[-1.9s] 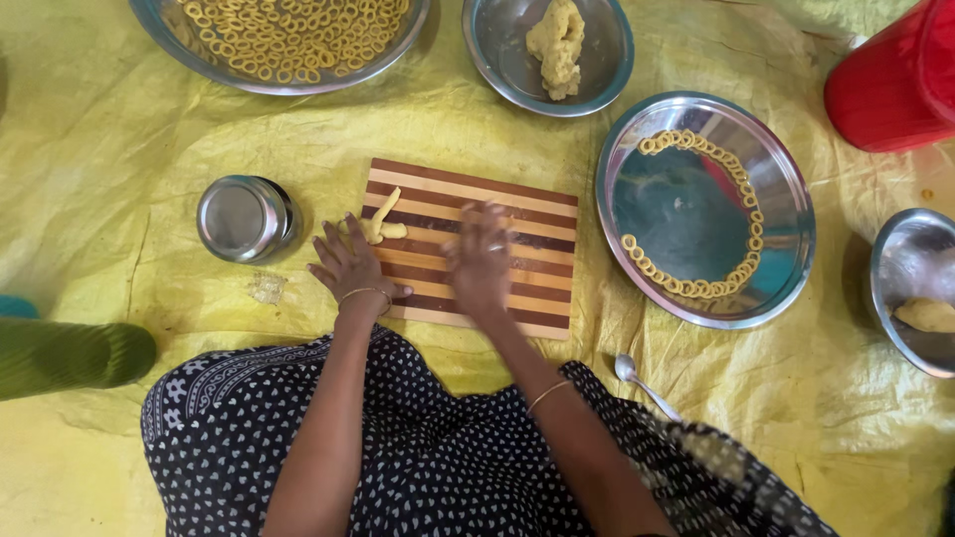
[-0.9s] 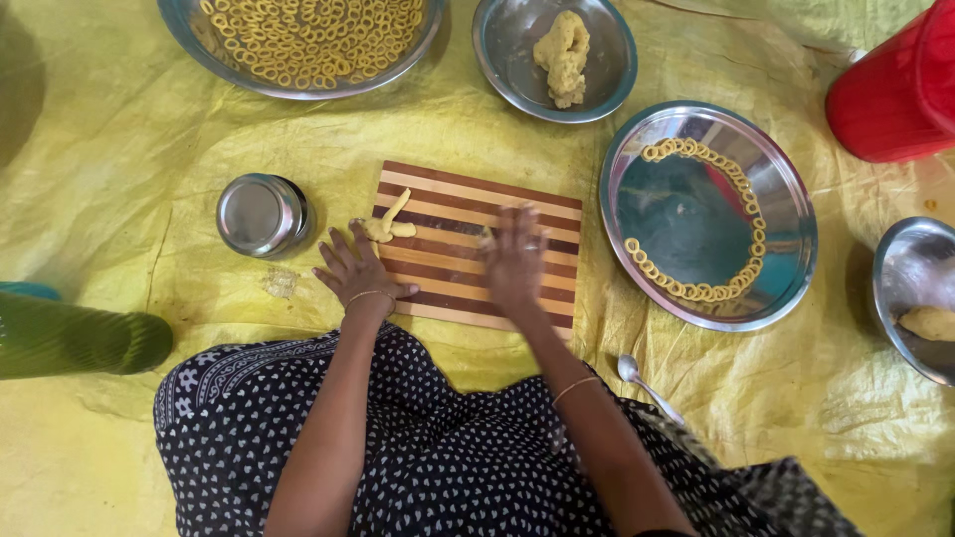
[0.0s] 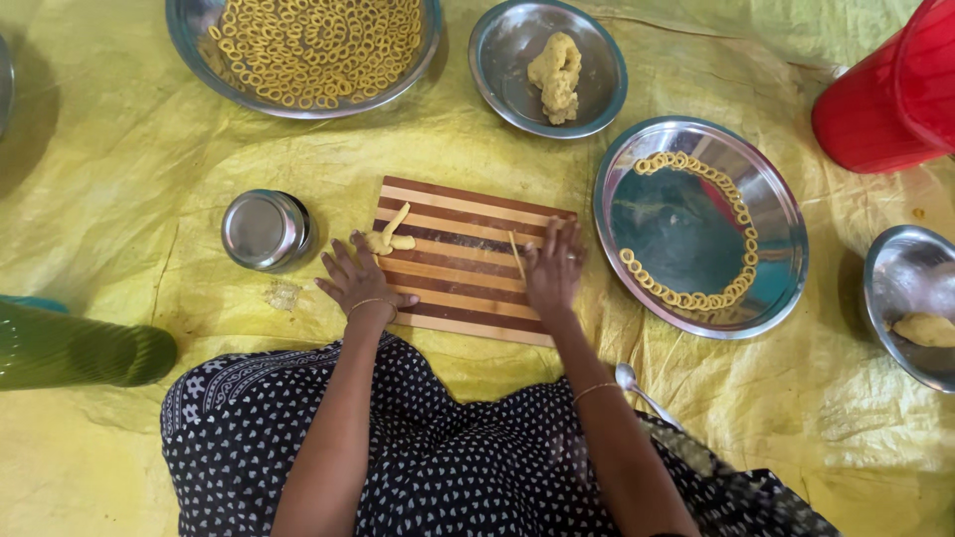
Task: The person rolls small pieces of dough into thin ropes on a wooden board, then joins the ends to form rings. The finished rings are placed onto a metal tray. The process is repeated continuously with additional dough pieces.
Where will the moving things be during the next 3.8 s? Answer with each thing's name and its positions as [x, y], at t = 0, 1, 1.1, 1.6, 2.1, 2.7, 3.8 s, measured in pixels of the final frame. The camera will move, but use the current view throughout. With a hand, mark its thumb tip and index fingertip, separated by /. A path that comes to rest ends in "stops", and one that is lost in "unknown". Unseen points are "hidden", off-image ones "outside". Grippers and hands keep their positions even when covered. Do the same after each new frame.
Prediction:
thin dough rope: [516, 257] [507, 263] [504, 258] [499, 271] [480, 264] [473, 271] [481, 280]
left hand: [417, 302]/[356, 233] [415, 300]/[357, 232] [416, 300]/[359, 229] [443, 260]/[439, 229] [459, 274]/[464, 278] [457, 275]/[458, 272] [462, 282]/[462, 273]
right hand: [527, 240]/[555, 213] [521, 262]/[539, 245] [510, 272]/[526, 257] [504, 268]/[499, 265] [495, 261]/[488, 259] [488, 284]/[480, 268] [476, 280]/[481, 267]

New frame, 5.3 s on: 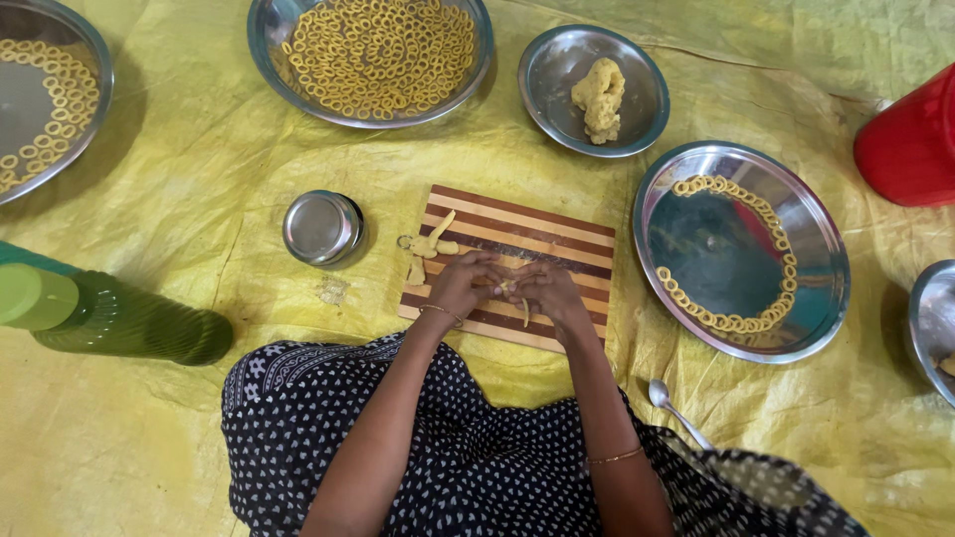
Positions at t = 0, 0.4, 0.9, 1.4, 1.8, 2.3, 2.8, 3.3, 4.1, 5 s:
small dough ring: hidden [498, 274] [490, 272] [486, 268] [485, 267] [485, 261] [483, 261] [481, 261] [484, 263] [535, 253]
left hand: [499, 291]/[498, 285] [493, 272]/[498, 273] [489, 275]/[485, 274] [481, 254]/[489, 261] [481, 254]/[489, 256] [477, 256]/[482, 255] [478, 261]/[481, 255] [477, 257]/[482, 254] [482, 267]/[484, 261] [487, 268]/[482, 267]
right hand: [513, 288]/[518, 275] [519, 288]/[508, 276] [551, 279]/[559, 266] [557, 279]/[575, 262] [557, 280]/[576, 263] [557, 280]/[576, 265] [557, 280]/[576, 265] [557, 280]/[575, 265] [557, 283]/[576, 266] [543, 257]/[531, 251]

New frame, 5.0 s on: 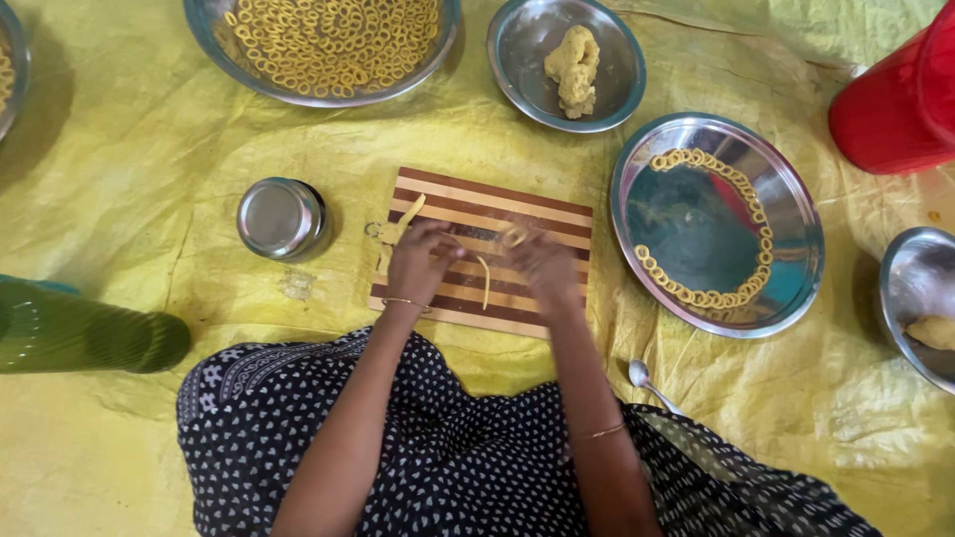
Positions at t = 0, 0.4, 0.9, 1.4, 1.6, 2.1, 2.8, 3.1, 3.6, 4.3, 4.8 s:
thin dough rope: [486, 280] [486, 280] [486, 280] [486, 280] [486, 280] [486, 280] [486, 280] [486, 280] [486, 280] [524, 274] [529, 270]
small dough ring: [512, 236] [666, 224] [639, 238] stops
left hand: [462, 252]/[457, 251] [456, 246]/[453, 243] [452, 248]/[449, 247] [452, 248]/[449, 245] [452, 249]/[449, 246] [452, 249]/[449, 246] [452, 249]/[448, 246] [452, 248]/[447, 247] [429, 237]/[411, 213] [410, 226]/[392, 207] [402, 225]/[386, 208]
right hand: [520, 240]/[507, 233] [671, 222]/[667, 214] [651, 229]/[632, 228] [648, 237]/[632, 229] [653, 240]/[636, 227] [650, 237]/[641, 230] [650, 238]/[641, 230] [653, 237]/[644, 228] [495, 236]/[516, 199] [522, 254]/[545, 227] [502, 252]/[526, 222]

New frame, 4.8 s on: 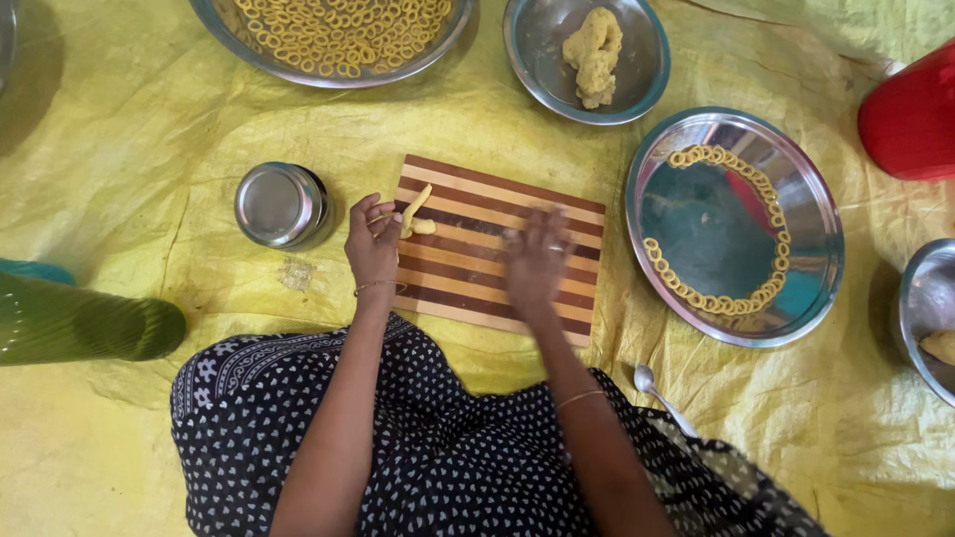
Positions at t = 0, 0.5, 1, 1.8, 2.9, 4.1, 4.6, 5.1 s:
thin dough rope: [528, 267] [533, 264] [538, 260] [548, 268] [486, 261] [474, 253] stops
left hand: [397, 216]/[381, 198] [394, 214]/[378, 197] [399, 214]/[385, 197] [398, 210]/[384, 193] [459, 259]/[468, 258] [462, 262]/[466, 255] [471, 270]/[475, 260] [469, 271]/[474, 260]
right hand: [501, 247]/[526, 216] [452, 248]/[481, 211] [546, 234]/[579, 212] [576, 250]/[594, 237] [497, 258]/[490, 258] [485, 275]/[481, 260] stops

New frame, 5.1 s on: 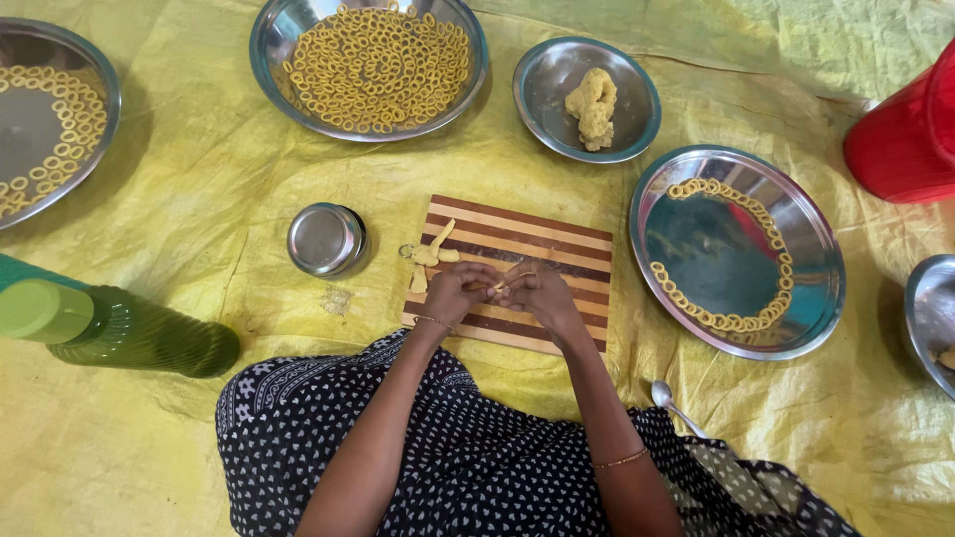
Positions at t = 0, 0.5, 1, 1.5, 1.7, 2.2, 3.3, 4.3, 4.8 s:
thin dough rope: [504, 279] [506, 301] [508, 323] stops
left hand: [494, 292]/[498, 282] [477, 267]/[482, 265] [479, 273]/[481, 264] [465, 249]/[478, 260] [474, 259]/[481, 260] [472, 256]/[476, 260] [470, 258]/[477, 258] [470, 254]/[473, 259] [473, 274]/[480, 270]
right hand: [507, 294]/[510, 276] [515, 289]/[503, 283] [559, 291]/[549, 282] [555, 299]/[552, 284] [554, 298]/[552, 285] [554, 300]/[551, 284] [552, 300]/[550, 285] [554, 302]/[552, 285] [522, 282]/[516, 272]

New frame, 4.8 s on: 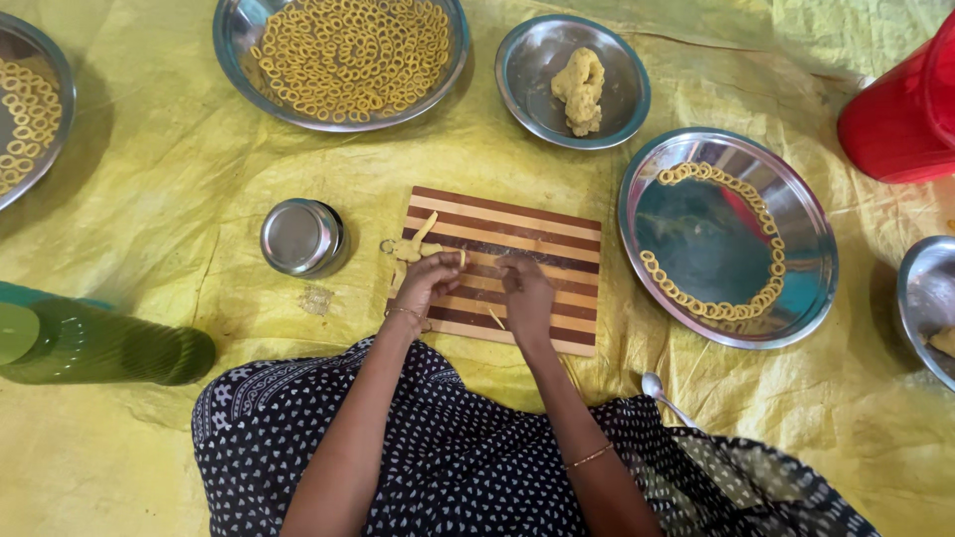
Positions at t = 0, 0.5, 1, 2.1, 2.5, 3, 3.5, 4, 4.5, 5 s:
small dough ring: [463, 260] [471, 273] [468, 271] [654, 234] [640, 243] stops
tapered dough piece: [425, 227] [425, 227] [425, 227] [425, 227] [425, 227] [425, 227] [425, 227] [425, 227] [427, 224] [461, 260]
left hand: [456, 268]/[463, 263] [471, 280]/[470, 274] [465, 279]/[466, 274] [450, 270]/[449, 269] [449, 271]/[446, 270] [448, 271]/[448, 271] [450, 269]/[447, 268] [414, 251]/[405, 232] [426, 251]/[425, 239] [462, 265]/[458, 254]
right hand: [507, 275]/[500, 264] [469, 291]/[466, 267] [469, 290]/[468, 266] [663, 240]/[651, 225] [652, 250]/[634, 233] [657, 254]/[635, 232] [635, 214]/[625, 198] [478, 283]/[472, 276] [486, 288]/[475, 275] [470, 270]/[469, 256]

